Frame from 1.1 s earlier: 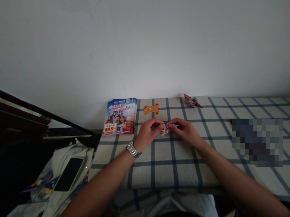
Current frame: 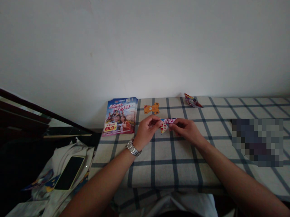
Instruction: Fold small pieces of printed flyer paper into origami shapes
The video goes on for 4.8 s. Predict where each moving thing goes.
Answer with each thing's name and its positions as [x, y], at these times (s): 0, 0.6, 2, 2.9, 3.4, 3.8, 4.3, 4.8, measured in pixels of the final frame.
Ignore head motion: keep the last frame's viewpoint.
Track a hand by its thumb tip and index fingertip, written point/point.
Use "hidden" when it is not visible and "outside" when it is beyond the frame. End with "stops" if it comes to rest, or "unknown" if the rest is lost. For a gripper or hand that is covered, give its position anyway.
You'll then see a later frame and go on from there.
right hand: [170, 125]/[170, 129] [170, 125]/[170, 130] [170, 125]/[171, 127] [172, 122]/[172, 125] [173, 122]/[172, 127] [173, 121]/[173, 122] [174, 122]/[175, 124] [176, 120]/[175, 124]

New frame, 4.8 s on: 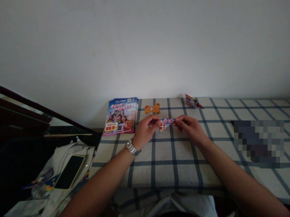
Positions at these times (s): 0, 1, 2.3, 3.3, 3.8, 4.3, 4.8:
left hand: [162, 121]/[162, 121] [162, 121]/[162, 121] [165, 125]/[163, 123] [166, 126]/[164, 126] stops
right hand: [176, 120]/[175, 124] [175, 122]/[174, 123] [171, 125]/[172, 129] [174, 123]/[173, 129] stops

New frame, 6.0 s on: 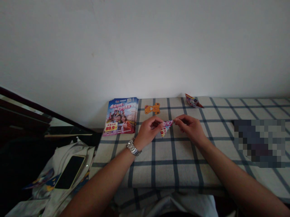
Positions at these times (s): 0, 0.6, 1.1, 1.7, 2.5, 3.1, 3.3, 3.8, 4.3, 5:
right hand: [176, 119]/[175, 122] [170, 126]/[170, 127] [172, 124]/[172, 125] [171, 125]/[170, 128] [170, 126]/[169, 127] [170, 127]/[171, 133] [170, 127]/[171, 134] [171, 124]/[170, 131] [171, 124]/[172, 128] [173, 122]/[172, 125]

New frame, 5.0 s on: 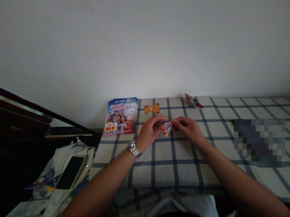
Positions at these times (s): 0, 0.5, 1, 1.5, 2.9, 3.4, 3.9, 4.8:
left hand: [165, 126]/[165, 122] [163, 126]/[164, 124] [162, 123]/[163, 122] [164, 124]/[164, 123] [170, 130]/[169, 120] [170, 131]/[168, 121] [170, 131]/[168, 120] [168, 129]/[167, 120]
right hand: [173, 122]/[172, 125] [173, 121]/[171, 123] [171, 125]/[168, 124] stops

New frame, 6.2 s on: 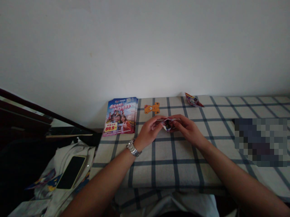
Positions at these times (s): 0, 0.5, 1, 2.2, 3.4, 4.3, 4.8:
left hand: [164, 124]/[168, 119] [164, 124]/[167, 119] [163, 124]/[167, 119] [167, 129]/[166, 120] [168, 129]/[165, 128] [165, 124]/[163, 122] [167, 126]/[166, 125]
right hand: [174, 122]/[169, 119] [174, 123]/[169, 119] [174, 123]/[170, 120] [171, 126]/[171, 119] [170, 127]/[169, 124] [171, 124]/[172, 123] [170, 125]/[169, 125]

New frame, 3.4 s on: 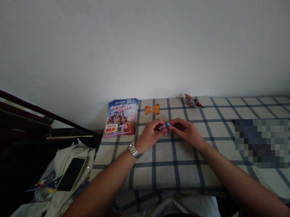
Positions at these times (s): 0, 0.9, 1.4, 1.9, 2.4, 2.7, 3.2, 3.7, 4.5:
small folded piece of printed flyer paper: [165, 127] [167, 126] [168, 129] [168, 131] [168, 133] [168, 131] [167, 130] [167, 129] [166, 125]
left hand: [168, 130]/[166, 129] [166, 125]/[163, 124] [167, 127]/[166, 126] [167, 127]/[166, 129] [168, 128]/[167, 129] [167, 127]/[167, 127] [166, 126]/[164, 127] [167, 126]/[165, 126] [163, 122]/[161, 121]

